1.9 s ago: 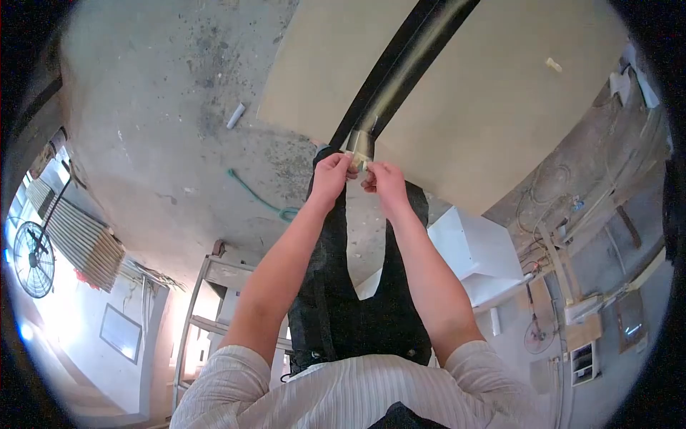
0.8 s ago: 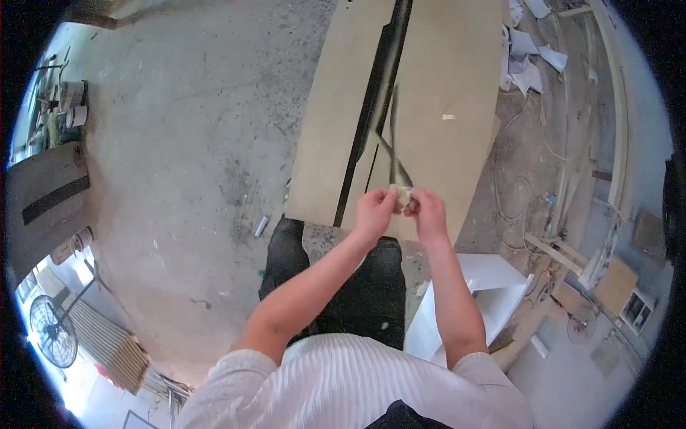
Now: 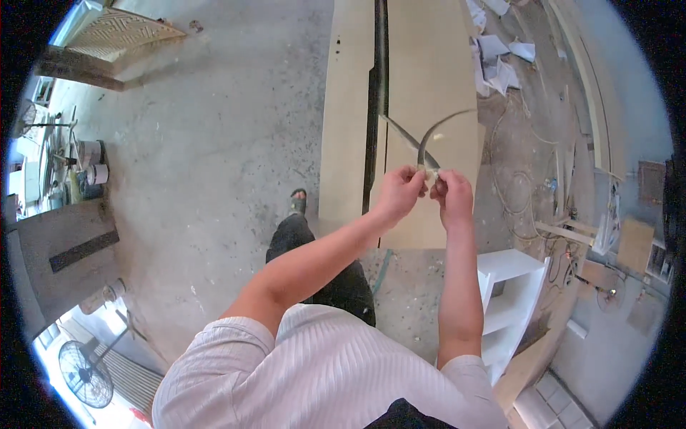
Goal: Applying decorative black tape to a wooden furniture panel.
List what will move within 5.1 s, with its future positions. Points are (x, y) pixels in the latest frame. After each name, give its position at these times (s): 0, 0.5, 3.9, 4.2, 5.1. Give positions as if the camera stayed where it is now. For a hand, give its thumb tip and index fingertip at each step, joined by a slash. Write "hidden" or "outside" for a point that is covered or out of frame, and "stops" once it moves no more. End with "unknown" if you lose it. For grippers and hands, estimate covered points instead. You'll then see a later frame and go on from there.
wide black-painted masking tape strip: (423, 153) (421, 45) hidden hidden (343, 60)
left hand: (424, 170)/(426, 179) (462, 85)/(455, 92) unknown
right hand: (445, 169)/(443, 180) (482, 89)/(479, 94) unknown

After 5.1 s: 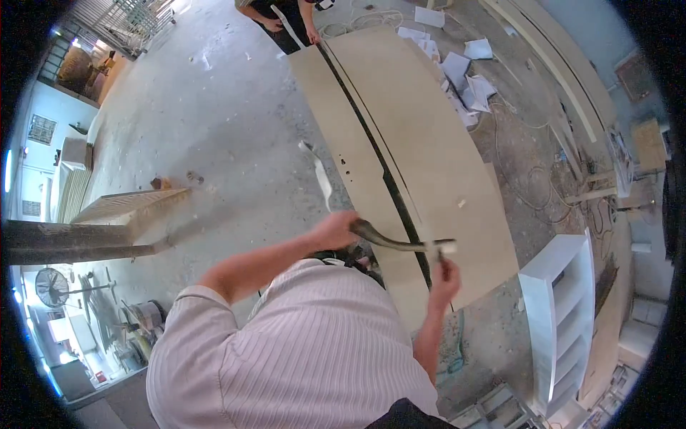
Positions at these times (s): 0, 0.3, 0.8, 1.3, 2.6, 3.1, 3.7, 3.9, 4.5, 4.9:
wide black-painted masking tape strip: (391, 243) (374, 244) (346, 263) (384, 255) (371, 271) (376, 276) (384, 264) (396, 242) (501, 117) hidden
left hand: (355, 235)/(357, 225) (373, 260)/(372, 243) (311, 265)/(325, 239) (322, 276)/(324, 262) (329, 258)/(333, 239) (335, 301)/(337, 294) (375, 261)/(380, 258) (402, 237)/(398, 233) (463, 163)/(456, 152) (457, 214)/(462, 203)
right hand: (441, 266)/(446, 261) (378, 264)/(384, 252) (336, 263)/(340, 255) (423, 265)/(432, 262) (385, 294)/(391, 288) (385, 291)/(392, 282) (398, 275)/(404, 269) (414, 273)/(418, 267) (426, 287)/(426, 287) (395, 297)/(391, 298)

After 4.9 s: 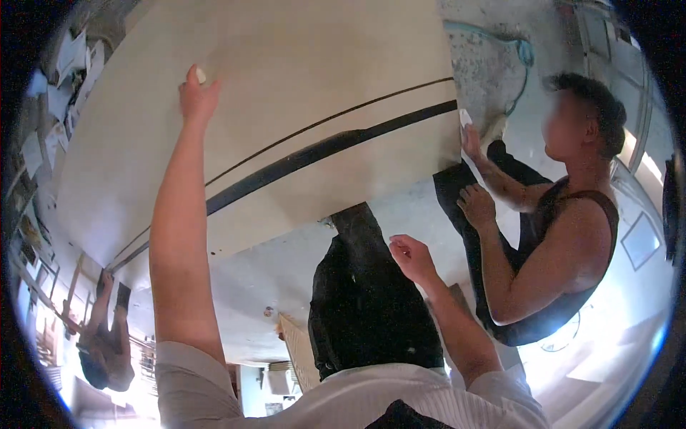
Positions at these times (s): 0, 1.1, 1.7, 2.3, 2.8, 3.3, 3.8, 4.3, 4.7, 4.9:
small beige tape scrap: (200, 75) (317, 253) (307, 219) (154, 231) (59, 192) hidden hidden hidden hidden hidden
left hand: (216, 77)/(193, 67) (316, 256)/(316, 255) (296, 278)/(294, 269) (227, 333)/(229, 328) (182, 336)/(186, 333) (151, 312)/(152, 309) (117, 283)/(110, 279) stops
right hand: (390, 245)/(390, 240) (326, 252)/(322, 242) (313, 212)/(315, 208) (138, 225)/(137, 218) (51, 202)/(48, 187) (26, 220)/(26, 235) (123, 265)/(119, 254) (135, 272)/(135, 266) stops

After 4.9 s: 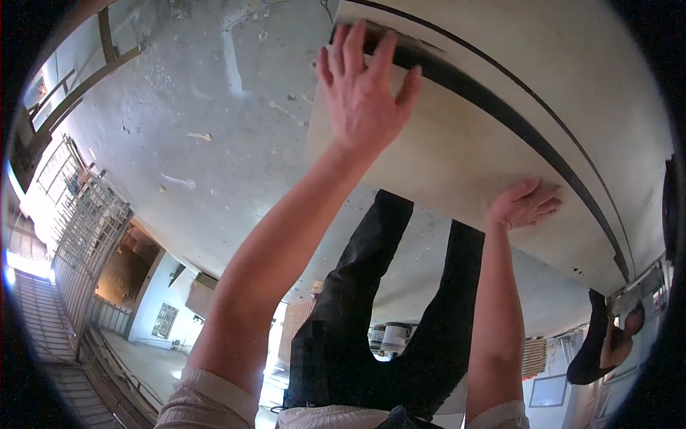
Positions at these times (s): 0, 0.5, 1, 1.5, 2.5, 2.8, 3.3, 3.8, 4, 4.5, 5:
left hand: (415, 72)/(391, 36) (394, 65)/(367, 30) (413, 75)/(393, 39) (379, 52)/(356, 29) (344, 38)/(342, 29) (342, 34)/(335, 29) (339, 32)/(331, 29) (337, 31)/(329, 27) (337, 29)/(329, 26) (336, 30)/(330, 21) (333, 28)/(321, 24)

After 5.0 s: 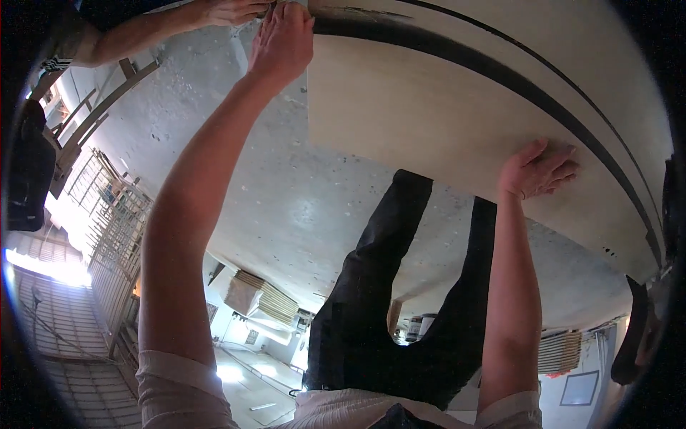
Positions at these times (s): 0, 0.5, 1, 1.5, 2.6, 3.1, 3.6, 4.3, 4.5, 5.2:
long black-painted masking tape strip: (563, 116) (563, 114) (569, 122) (460, 47) stops
left hand: (310, 19)/(299, 17) (337, 33)/(327, 47) (344, 55)/(335, 60) (314, 28)/(308, 15) (327, 18)/(336, 14) (328, 19)/(345, 8) (337, 11)/(352, 8) (329, 8)/(338, 7) (334, 6)/(343, 7) (318, 13)/(327, 17)
right hand: (542, 136)/(575, 148) (539, 135)/(575, 146) (535, 147)/(562, 138) (469, 118)/(471, 113) (446, 121)/(468, 85) (432, 130)/(485, 80) unknown

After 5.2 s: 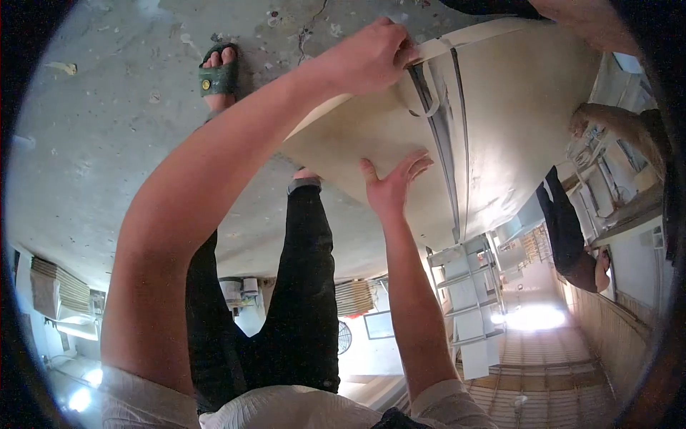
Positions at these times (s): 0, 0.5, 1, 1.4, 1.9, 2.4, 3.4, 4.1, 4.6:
long black-painted masking tape strip: (444, 145) (442, 145) (443, 150) (423, 116) (435, 133) (454, 200) (477, 282) (469, 324) (459, 311)
left hand: (416, 52)/(403, 49) (412, 85)/(399, 79) (437, 149)/(431, 146) (439, 170)/(438, 157) (396, 223)/(394, 210) (388, 283)/(385, 277) (446, 319)/(445, 314) (451, 305)/(461, 296) (457, 301)/(468, 295)
right hand: (361, 161)/(424, 151) (359, 159)/(421, 148) (418, 156)/(422, 142) (429, 107)/(426, 114) (450, 172)/(442, 175) (464, 247)/(457, 248) (472, 337)/(467, 339) (465, 357)/(462, 358) (462, 366)/(460, 367)

